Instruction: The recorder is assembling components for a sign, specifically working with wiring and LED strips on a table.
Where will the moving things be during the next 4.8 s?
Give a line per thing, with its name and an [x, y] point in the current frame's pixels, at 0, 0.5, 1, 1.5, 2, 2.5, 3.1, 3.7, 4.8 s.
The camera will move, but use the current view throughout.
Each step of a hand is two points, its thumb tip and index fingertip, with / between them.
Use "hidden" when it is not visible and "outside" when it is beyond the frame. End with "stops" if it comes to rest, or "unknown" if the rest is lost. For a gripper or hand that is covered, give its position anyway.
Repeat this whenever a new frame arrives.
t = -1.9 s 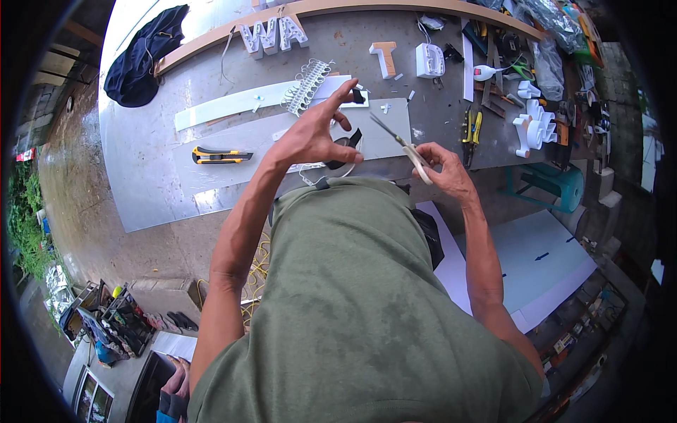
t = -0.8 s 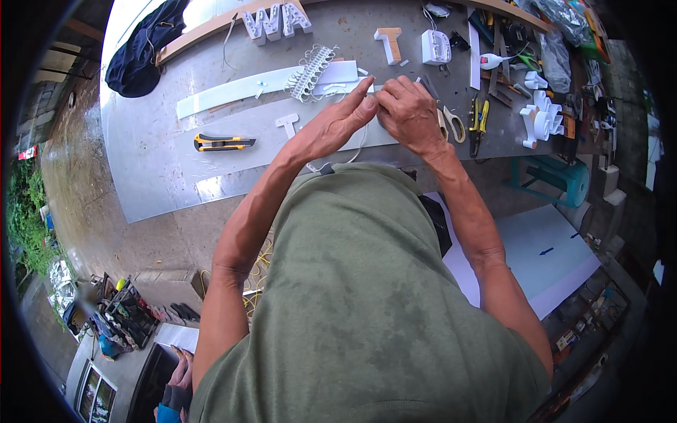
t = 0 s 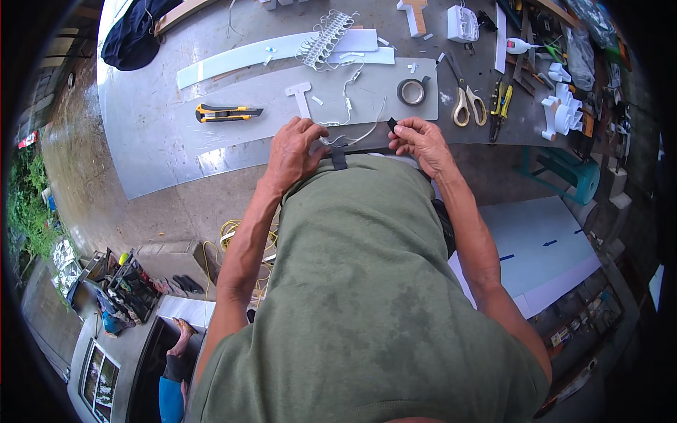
small piece of black tape: [392, 125] [372, 132] [380, 102] [382, 90] [372, 98] [365, 100] [362, 100] [359, 104] [355, 89]
short white wire with LED modules: [338, 140] [354, 140] [362, 114] [369, 101] [360, 92] [356, 84] [357, 83] [356, 86] [347, 72]
left hand: [325, 148]/[323, 134] [340, 144]/[335, 138] [361, 125]/[353, 121] [369, 112]/[364, 110] [359, 103]/[358, 103] [355, 98]/[353, 97] [355, 106]/[351, 101] [354, 111]/[353, 104] [350, 94]/[350, 93]
right hand: [397, 129]/[394, 128] [379, 134]/[376, 134] [388, 109]/[379, 104] [391, 98]/[385, 91] [379, 103]/[375, 98] [374, 100]/[371, 100] [369, 102]/[370, 103] [367, 103]/[364, 103] [365, 90]/[358, 88]

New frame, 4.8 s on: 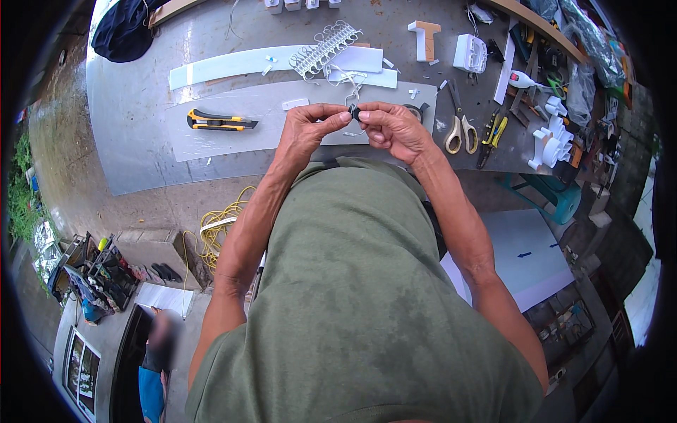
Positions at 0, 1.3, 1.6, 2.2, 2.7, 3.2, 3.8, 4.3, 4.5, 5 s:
small piece of black tape: [354, 112] [332, 141] [332, 134] [339, 139] [342, 137] [344, 138] [343, 143] [343, 146] [339, 142] [335, 141]
short white wire with LED modules: [351, 102] [328, 132] [327, 118] [328, 116] [333, 115] [337, 114] [336, 112] [335, 116] stops
left hand: [350, 118]/[349, 114] [321, 143]/[320, 136] [323, 137]/[321, 131] [331, 143]/[329, 133] [336, 142]/[336, 132] [333, 139]/[337, 135] [334, 144]/[336, 138] [335, 149]/[333, 142] [334, 145]/[331, 140] [330, 146]/[328, 142]
right hand: [365, 114]/[357, 110] [340, 134]/[322, 122] [344, 129]/[331, 124] [344, 134]/[340, 128] [348, 129]/[345, 126] [344, 132]/[346, 135] [352, 140]/[351, 134] [347, 144]/[348, 138] [341, 148]/[343, 136] [342, 150]/[344, 140]

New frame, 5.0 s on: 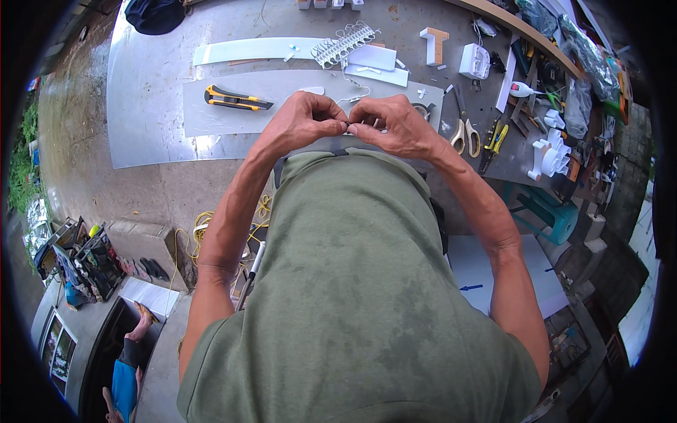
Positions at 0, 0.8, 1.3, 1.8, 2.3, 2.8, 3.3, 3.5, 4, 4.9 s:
small piece of black tape: [348, 124] [350, 131] [349, 137] [348, 124] [346, 135] [348, 137] [347, 139] [349, 133] [357, 135] [357, 133]
short white wire with LED modules: [348, 102] [343, 125] [338, 128] [340, 113] [341, 118] [340, 119] [340, 118] [339, 122] [350, 116] [351, 117]
left hand: [343, 128]/[341, 126] [347, 136]/[342, 134] [343, 139]/[338, 131] [345, 134]/[338, 129] [345, 143]/[337, 142] [343, 143]/[337, 142] [343, 142]/[340, 139] [330, 123]/[332, 112] [350, 137]/[348, 128] [345, 128]/[349, 128]
right hand: [355, 130]/[357, 123] [355, 119]/[352, 126] [353, 131]/[354, 137] [354, 125]/[351, 125] [349, 137]/[350, 138] [346, 128]/[348, 135] [346, 132]/[350, 127] [350, 125]/[350, 124] [357, 124]/[356, 117] [367, 112]/[365, 95]

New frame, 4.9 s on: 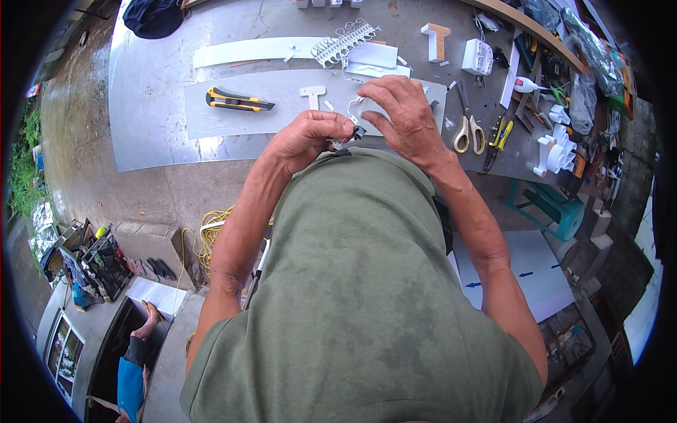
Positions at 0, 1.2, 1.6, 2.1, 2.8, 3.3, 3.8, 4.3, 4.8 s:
small piece of black tape: [359, 132] [374, 127] [376, 131] [379, 131] [378, 134] [385, 139] [388, 134] [387, 131] [382, 125]
short white wire with LED modules: [352, 116] [377, 115] [379, 118] [385, 121] [387, 125] [376, 141] [380, 136] [362, 131] [389, 134]
left hand: [346, 128]/[350, 128] [371, 125]/[369, 129] [370, 124]/[372, 128] [371, 125]/[375, 127] [374, 130]/[371, 135] [379, 133]/[377, 137] [383, 133]/[375, 130] [383, 144]/[381, 130] [380, 132]/[373, 134]
right hand: [367, 112]/[365, 94] [377, 128]/[376, 132] [378, 131]/[378, 137] [387, 133]/[383, 137] [402, 157]/[396, 144] [395, 142]/[382, 127] [395, 138]/[389, 127] [391, 135]/[394, 131] [390, 138]/[396, 124]

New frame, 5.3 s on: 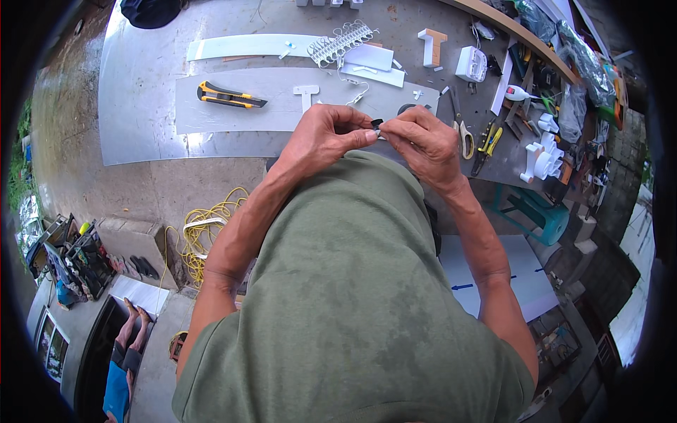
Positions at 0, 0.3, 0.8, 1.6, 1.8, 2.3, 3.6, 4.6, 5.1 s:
small piece of black tape: [377, 124] [375, 126] [373, 136] [378, 134] [380, 134] [373, 141] [381, 138] [376, 133] [374, 137]
short white wire with LED modules: [380, 134] [377, 134] [349, 133] [352, 134] [353, 134] [363, 143] [353, 137] [375, 138] [372, 135]
left hand: [376, 137]/[369, 129] [371, 139]/[363, 128] [366, 141]/[366, 130] [371, 140]/[372, 130] [374, 140]/[373, 131] [362, 135]/[366, 136] [377, 148]/[374, 135] [371, 143]/[365, 137] [367, 140]/[369, 131]

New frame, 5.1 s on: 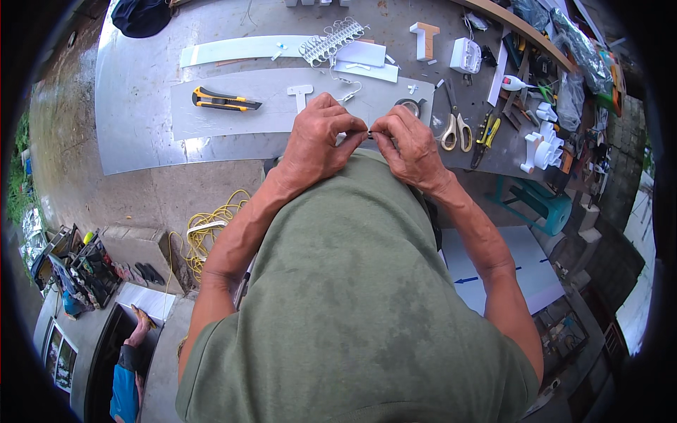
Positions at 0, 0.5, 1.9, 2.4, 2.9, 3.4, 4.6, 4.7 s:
small piece of black tape: [369, 134] [370, 141] [366, 136] [371, 137] [360, 138] hidden [432, 98] [439, 92]
short white wire with LED modules: [367, 132] [369, 138] [365, 134] [342, 134] [337, 100] [384, 146] [395, 104] [397, 100]
left hand: [362, 137]/[364, 128] [360, 139]/[362, 132] [361, 141]/[360, 135] [369, 148]/[367, 134] [359, 147]/[358, 140] [373, 146]/[374, 139] [284, 124]/[286, 104] [282, 127]/[283, 103]
right hand: [376, 137]/[380, 130] [377, 143]/[379, 128] [372, 142]/[371, 135] [377, 142]/[377, 135] [371, 148]/[370, 141] [387, 137]/[387, 134] [441, 101]/[437, 90] [448, 92]/[441, 81]

